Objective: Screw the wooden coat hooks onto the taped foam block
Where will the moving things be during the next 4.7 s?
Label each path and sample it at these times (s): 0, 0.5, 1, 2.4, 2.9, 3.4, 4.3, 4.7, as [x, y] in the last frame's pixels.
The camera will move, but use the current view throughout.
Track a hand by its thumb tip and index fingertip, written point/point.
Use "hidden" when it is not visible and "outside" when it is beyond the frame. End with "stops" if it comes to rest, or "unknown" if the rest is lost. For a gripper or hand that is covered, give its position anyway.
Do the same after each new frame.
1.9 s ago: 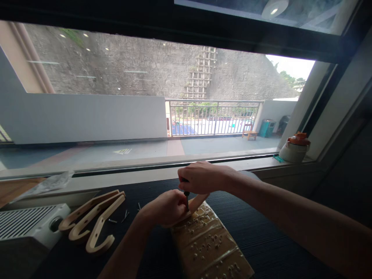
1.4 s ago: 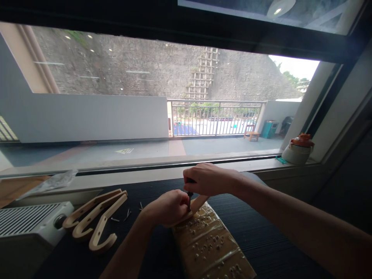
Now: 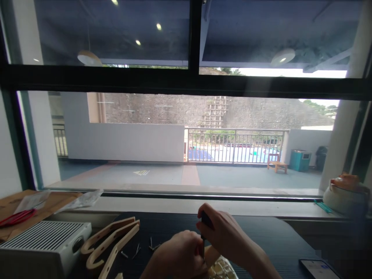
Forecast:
left hand: [203, 262]/[200, 272] [203, 260]/[201, 267] [206, 259]/[199, 265] [204, 258]/[203, 266] [200, 258]/[200, 268] [201, 260]/[199, 269] [202, 260]/[205, 263] [202, 259]/[200, 268]
right hand: [203, 223]/[201, 221] [207, 223]/[208, 225] [207, 225]/[208, 226] [204, 226]/[206, 225] [200, 227]/[203, 225] [199, 226]/[202, 226] [198, 225]/[201, 224] [204, 232]/[204, 230]

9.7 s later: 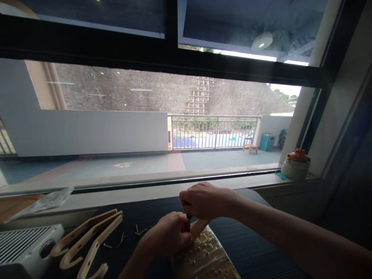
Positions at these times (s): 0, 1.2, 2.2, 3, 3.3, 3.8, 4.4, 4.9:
black-handled screwdriver: [188, 214] [190, 216] [189, 214] [191, 214] [190, 215] [190, 214] [206, 205] [201, 197]
wooden coat hook: [197, 229] [197, 229] [196, 230] [196, 231] [196, 231] [196, 231] [186, 236] [183, 239]
left hand: [190, 234]/[186, 242] [186, 234]/[189, 243] [187, 234]/[187, 244] [187, 232]/[190, 242] [187, 233]/[188, 244] [188, 234]/[189, 245] [160, 219]/[173, 214] [171, 277]/[180, 234]
right hand: [187, 209]/[189, 210] [188, 213]/[190, 213] [190, 212]/[189, 211] [190, 211]/[191, 210] [191, 213]/[189, 213] [190, 213]/[189, 211] [218, 201]/[212, 202] [201, 194]/[202, 193]

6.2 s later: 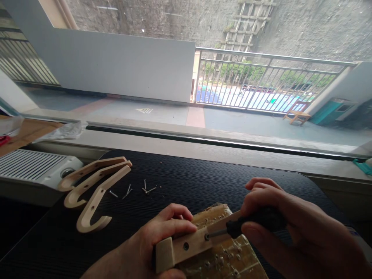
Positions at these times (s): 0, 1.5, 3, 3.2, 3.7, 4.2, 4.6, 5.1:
black-handled screwdriver: [244, 225] [241, 254] [230, 242] [229, 249] [228, 229] [225, 234] [237, 260] [235, 247]
wooden coat hook: [198, 241] [226, 261] [224, 246] [223, 244] [222, 240] [218, 238] [221, 241] [222, 241]
left hand: outside/[197, 235] [207, 260]/[205, 259] [206, 243]/[201, 247] [205, 242]/[204, 244] [208, 240]/[203, 238] [206, 236]/[203, 233] [211, 240]/[205, 238] [210, 239]/[204, 238]
right hand: [243, 225]/[245, 217] [246, 248]/[221, 220] [236, 223]/[207, 193] [233, 229]/[203, 202] [232, 212]/[210, 183] [230, 217]/[208, 187] [244, 240]/[210, 211] [231, 236]/[221, 223]

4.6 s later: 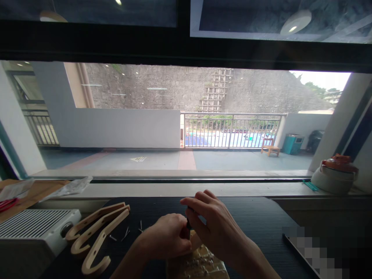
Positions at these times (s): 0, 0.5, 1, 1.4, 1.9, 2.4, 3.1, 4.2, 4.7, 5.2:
wooden coat hook: [195, 241] [195, 240] [195, 240] [196, 239] [191, 242] [192, 242] [189, 244] [186, 244] stops
left hand: [189, 243]/[187, 248] [189, 242]/[186, 246] [189, 243]/[186, 247] [188, 245]/[186, 249] [179, 255]/[185, 244] [181, 253]/[186, 245] [185, 251]/[185, 242] [176, 244]/[180, 225] [174, 245]/[180, 226] [173, 245]/[180, 227]
right hand: [190, 211]/[179, 205] [187, 214]/[184, 211] [188, 210]/[186, 210] [190, 206]/[191, 208] [190, 206]/[192, 206] [191, 206]/[192, 208] [187, 215]/[182, 209] [190, 204]/[192, 202] [187, 209]/[188, 204] [187, 210]/[185, 203]

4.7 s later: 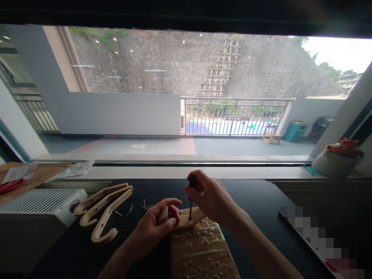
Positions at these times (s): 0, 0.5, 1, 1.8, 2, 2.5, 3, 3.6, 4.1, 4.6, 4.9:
right hand: [189, 188]/[189, 183] [189, 189]/[186, 182] [192, 193]/[185, 183] [192, 187]/[190, 182] [193, 194]/[186, 184] [194, 190]/[187, 179] [194, 188]/[189, 178] [193, 189]/[187, 180] [195, 188]/[191, 181] [193, 191]/[188, 183] [193, 195]/[187, 188]

